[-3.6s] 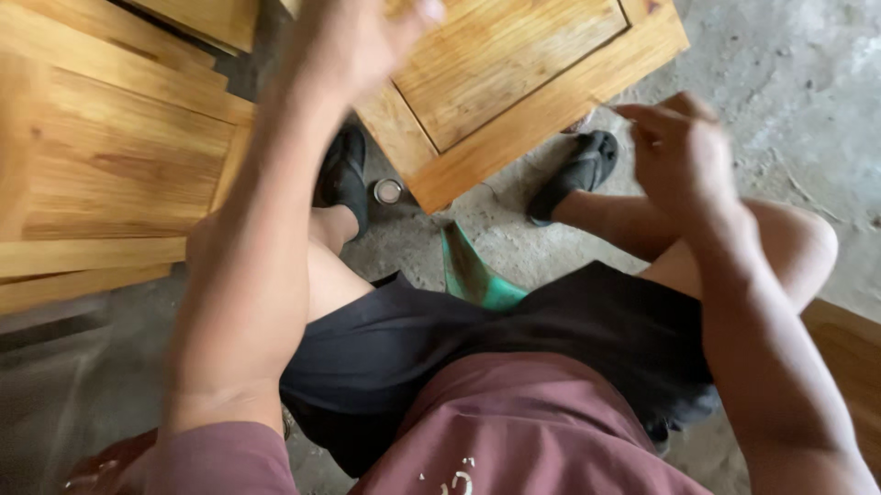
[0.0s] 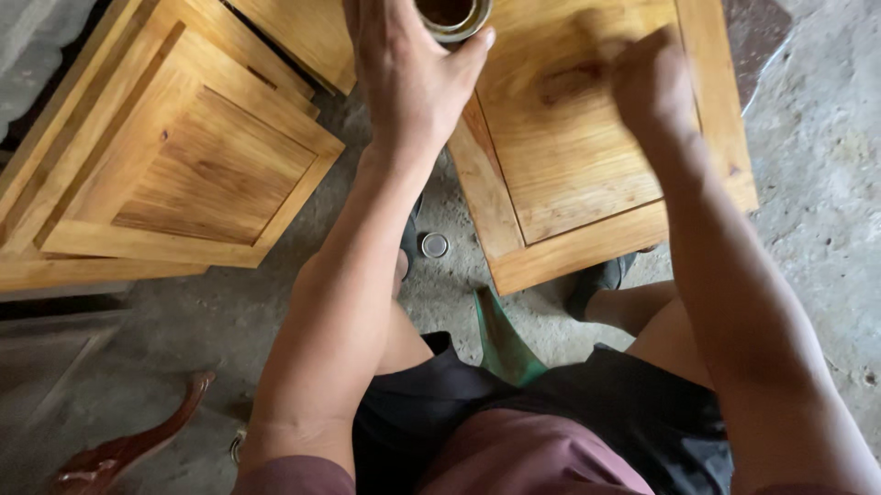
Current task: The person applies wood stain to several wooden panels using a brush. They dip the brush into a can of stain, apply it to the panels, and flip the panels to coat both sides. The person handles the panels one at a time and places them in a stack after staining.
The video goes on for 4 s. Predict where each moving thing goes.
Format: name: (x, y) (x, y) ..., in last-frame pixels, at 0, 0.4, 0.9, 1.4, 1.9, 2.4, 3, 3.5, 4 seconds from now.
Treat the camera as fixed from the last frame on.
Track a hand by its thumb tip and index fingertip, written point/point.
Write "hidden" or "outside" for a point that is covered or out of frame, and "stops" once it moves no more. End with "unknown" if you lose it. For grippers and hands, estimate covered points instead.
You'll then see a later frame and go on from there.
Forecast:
small can of wood stain: hidden (499, 61) (564, 148) (541, 32) (539, 22) (540, 26) outside outside outside
thin stain applicator tool: (592, 34) (586, 64) (676, 136) outside outside hidden hidden outside hidden
right hand: (609, 70)/(615, 72) (642, 83)/(615, 75) (590, 125)/(582, 136) outside outside outside unknown

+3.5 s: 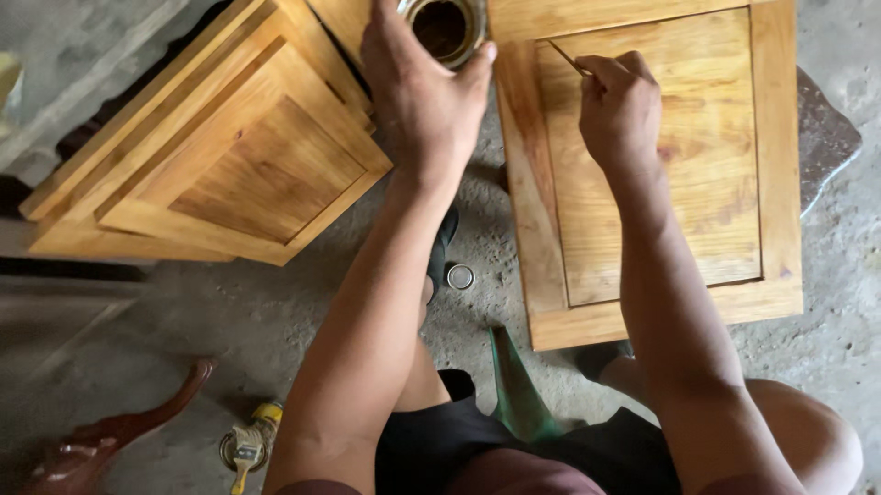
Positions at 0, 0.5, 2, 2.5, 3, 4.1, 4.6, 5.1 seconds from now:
small can of wood stain: (443, 28) (481, 40) hidden (674, 253) (647, 214) (679, 247) (757, 336) (837, 363)
thin stain applicator tool: (569, 58) hidden (714, 246) (711, 269) (692, 317) (672, 303) (711, 408) outside
wooden door panel with dark knot: (652, 162) (652, 162) (652, 162) (652, 162) (652, 162) (652, 162) (652, 162) (656, 187)
left hand: (493, 44)/outside (517, 50)/outside unknown
right hand: (594, 77)/(584, 60) (649, 68)/(642, 48) (732, 281)/(723, 273) (730, 285)/(713, 274) (697, 336)/(691, 317) (684, 315)/(678, 300) (759, 334)/(722, 326) (874, 368)/(862, 378)

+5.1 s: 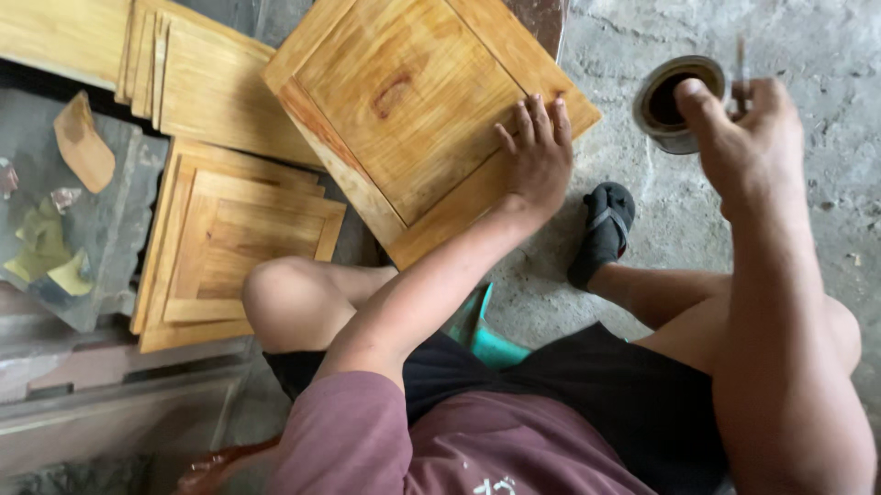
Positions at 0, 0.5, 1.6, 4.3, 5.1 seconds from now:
small can of wood stain: (677, 104) (594, 80) (511, 102) (472, 117) (489, 97)
thin stain applicator tool: (741, 76) (640, 41) (537, 59) (480, 79) (489, 58)
wooden door panel with dark knot: (420, 99) (405, 81) hidden (281, 133) (281, 133)
small wooden door panel: (251, 247) (251, 247) (251, 247) (251, 247) (265, 260)
pair of larger wooden panels: (162, 245) (162, 245) (162, 245) (162, 245) (171, 271)
left hand: (564, 149)/(558, 89) (525, 132)/(519, 108) unknown
right hand: (690, 84)/(735, 95) (599, 78)/(657, 56) (508, 94)/(559, 77) (464, 109)/(497, 79) (475, 86)/(516, 68)

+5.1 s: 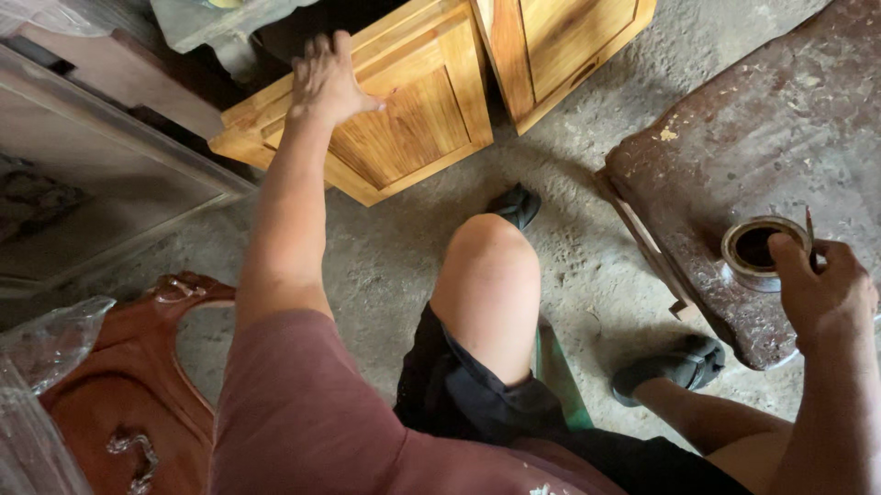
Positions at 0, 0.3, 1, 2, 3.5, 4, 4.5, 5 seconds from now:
small can of wood stain: (761, 252) (792, 242) (840, 233) (867, 318) (753, 260) (770, 217) (759, 213) (755, 221)
thin stain applicator tool: (809, 234) (844, 226) hidden hidden (789, 242) (809, 204) (806, 191) (809, 207)
wooden door panel with dark knot: (564, 41) (564, 41) (564, 41) (564, 41) hidden hidden (500, 38) (413, 48)
small wooden door panel: (396, 121) (394, 131) (400, 150) (538, 256) (625, 269) stops
pair of larger wooden panels: (351, 69) (369, 85) (350, 146) (607, 273) (664, 238) stops
left hand: (384, 105)/(343, 29) (375, 135)/(332, 80) (365, 144)/(323, 110) (549, 259)/(610, 252) unknown
right hand: (776, 241)/(807, 257) (818, 238)/(823, 250) (833, 214)/(836, 238) outside (776, 259)/(786, 273) (742, 229)/(811, 213) (719, 237)/(810, 210) (724, 245)/(810, 230)

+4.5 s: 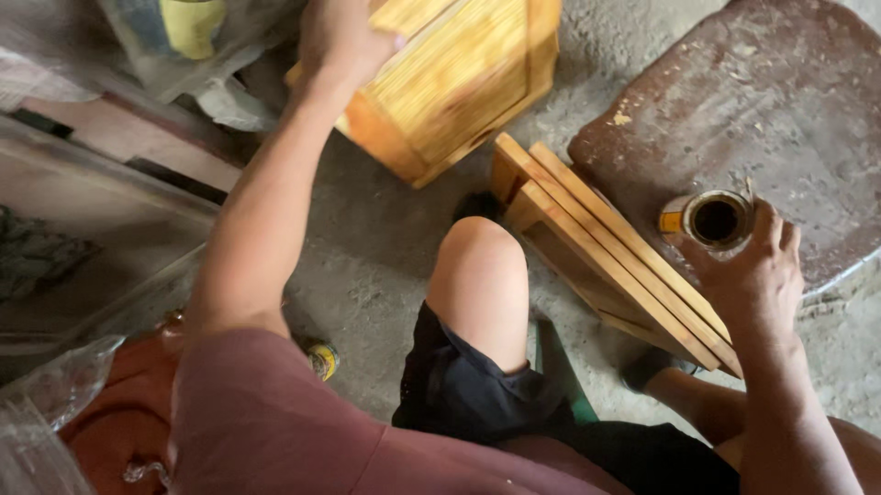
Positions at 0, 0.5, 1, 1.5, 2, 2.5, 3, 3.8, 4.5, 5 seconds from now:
small can of wood stain: (706, 221) (706, 227) (713, 229) (735, 211) (735, 211) (735, 211) (735, 211) (735, 219) outside (870, 352)
thin stain applicator tool: (752, 193) (759, 206) (768, 205) (784, 207) outside outside (880, 269) (742, 175) (817, 248) (878, 307)
wooden door panel with dark knot: (440, 69) (356, 87) (363, 92) (406, 93) stops
small wooden door panel: (599, 275) (599, 275) (599, 275) (599, 275) (608, 259) (593, 262) (628, 261) (579, 303) (666, 205) (710, 224)
left hand: (405, 38)/(377, 5) (280, 42)/(259, 18) (355, 36)/outside (407, 53)/(371, 2) (594, 285)/(638, 227) (574, 268)/(615, 242) (609, 246)/(674, 218) (550, 284)/(571, 280) (534, 103)/(504, 67) (603, 197)/(582, 190)
right hand: (676, 245)/(759, 210) (684, 250)/(764, 228) (690, 248)/(765, 228) (716, 253)/(791, 227) (878, 316)/outside outside outside (675, 225)/(775, 182) outside (792, 324)/outside

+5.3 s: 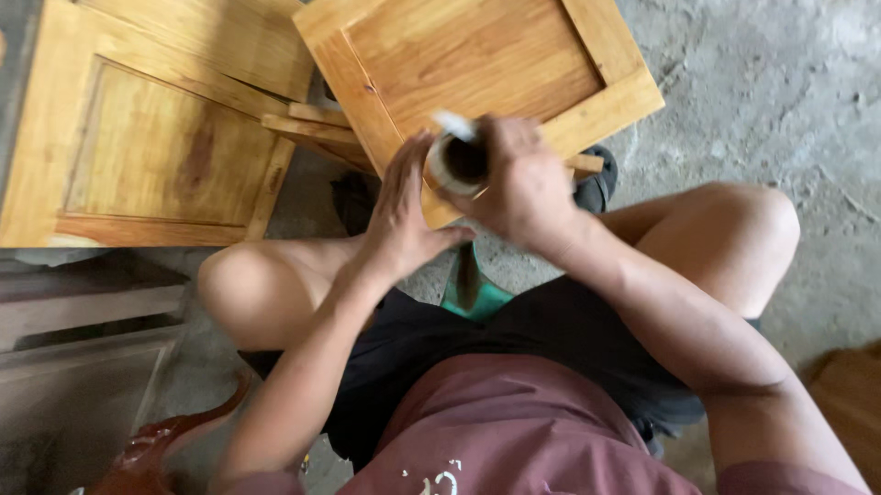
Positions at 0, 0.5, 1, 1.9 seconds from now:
small can of wood stain: (460, 162) (410, 166) (449, 144) (453, 142)
thin stain applicator tool: (458, 128) (601, 195) (604, 160) (654, 78)
left hand: (464, 221)/(422, 146) (444, 185)/(388, 130) (474, 156)/(438, 93) (479, 159)/(441, 95)
right hand: (444, 183)/(482, 129) (618, 209)/(601, 184) (626, 183)/(616, 167) (686, 88)/(669, 80)

